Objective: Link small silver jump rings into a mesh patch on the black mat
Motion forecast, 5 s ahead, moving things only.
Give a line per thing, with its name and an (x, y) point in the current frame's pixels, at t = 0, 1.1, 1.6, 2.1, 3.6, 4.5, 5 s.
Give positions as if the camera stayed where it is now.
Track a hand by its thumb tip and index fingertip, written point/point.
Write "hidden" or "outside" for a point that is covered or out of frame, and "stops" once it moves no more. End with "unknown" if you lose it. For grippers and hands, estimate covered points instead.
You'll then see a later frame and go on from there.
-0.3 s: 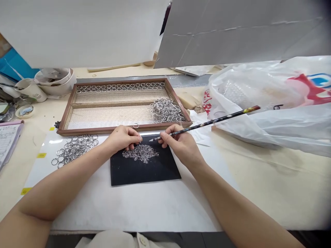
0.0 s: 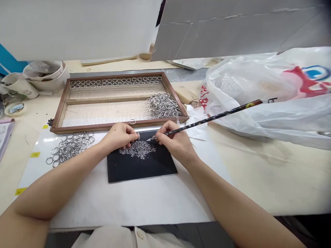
long black patterned picker stick: (204, 121) (222, 136) (216, 144) (216, 147) (217, 149) (219, 149) (214, 128)

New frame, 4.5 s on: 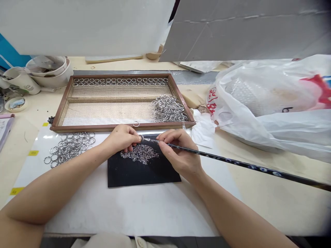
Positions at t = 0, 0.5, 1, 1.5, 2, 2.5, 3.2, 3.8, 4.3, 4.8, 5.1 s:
long black patterned picker stick: (233, 162) (226, 137) (223, 138) (231, 162) (199, 190) (197, 190) (197, 191) (229, 170) (228, 155) stops
right hand: (160, 142)/(167, 145) (160, 141)/(167, 143) (159, 143)/(165, 144) (163, 143)/(170, 147) (154, 152)/(161, 159) (154, 151)/(159, 158) (153, 151)/(158, 158) (161, 144)/(168, 149) (160, 143)/(166, 147) stops

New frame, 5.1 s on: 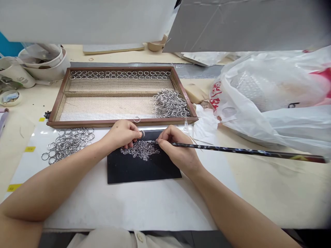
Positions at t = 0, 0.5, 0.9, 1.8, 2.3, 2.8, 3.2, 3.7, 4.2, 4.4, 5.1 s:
long black patterned picker stick: (233, 150) (234, 166) (232, 175) (233, 176) (234, 171) (234, 152) (234, 153) (235, 158) (237, 171) (236, 173) (238, 176)

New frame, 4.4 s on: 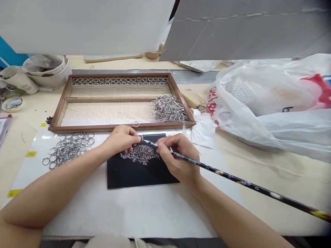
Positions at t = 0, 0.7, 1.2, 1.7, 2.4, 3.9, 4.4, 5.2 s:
long black patterned picker stick: (233, 178) (234, 181) (234, 181) (234, 181) (230, 155) (231, 186) (232, 187) (234, 154)

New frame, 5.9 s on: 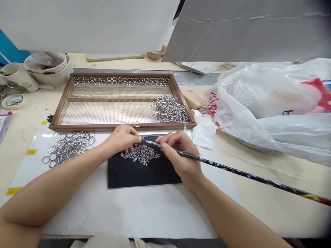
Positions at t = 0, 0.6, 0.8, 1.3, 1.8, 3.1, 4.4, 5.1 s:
long black patterned picker stick: (233, 170) (226, 175) (226, 175) (227, 175) (233, 161) (232, 172) (237, 171) (238, 237)
left hand: (142, 140)/(139, 144) (142, 140)/(139, 145) (142, 141)/(138, 145) (142, 140)/(138, 145) (142, 140)/(139, 144) (142, 139)/(138, 145) (142, 140)/(138, 145) (144, 133)/(144, 140)
right hand: (162, 143)/(169, 149) (160, 145)/(167, 150) (160, 145)/(167, 150) (159, 145)/(166, 150) (162, 143)/(170, 148) (161, 143)/(167, 148) (162, 142)/(169, 148) (186, 155)/(192, 164)

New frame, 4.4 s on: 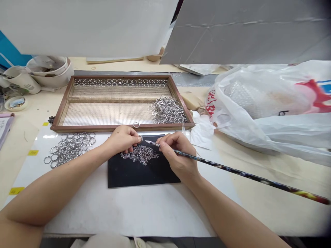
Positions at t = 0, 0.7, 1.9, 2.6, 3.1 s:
long black patterned picker stick: (233, 170) (231, 231) (175, 209) (150, 164) hidden
silver metal ring: (140, 138) (145, 136) (144, 126) (145, 126) (175, 85)
left hand: (142, 141)/(138, 145) (143, 134)/(144, 141) (145, 131)/(138, 139) (142, 130)/(141, 136) (146, 121)/(145, 133)
right hand: (162, 142)/(168, 148) (183, 155)/(188, 163) (166, 147)/(154, 147) (151, 130)/(145, 130) (175, 88)/(170, 88)

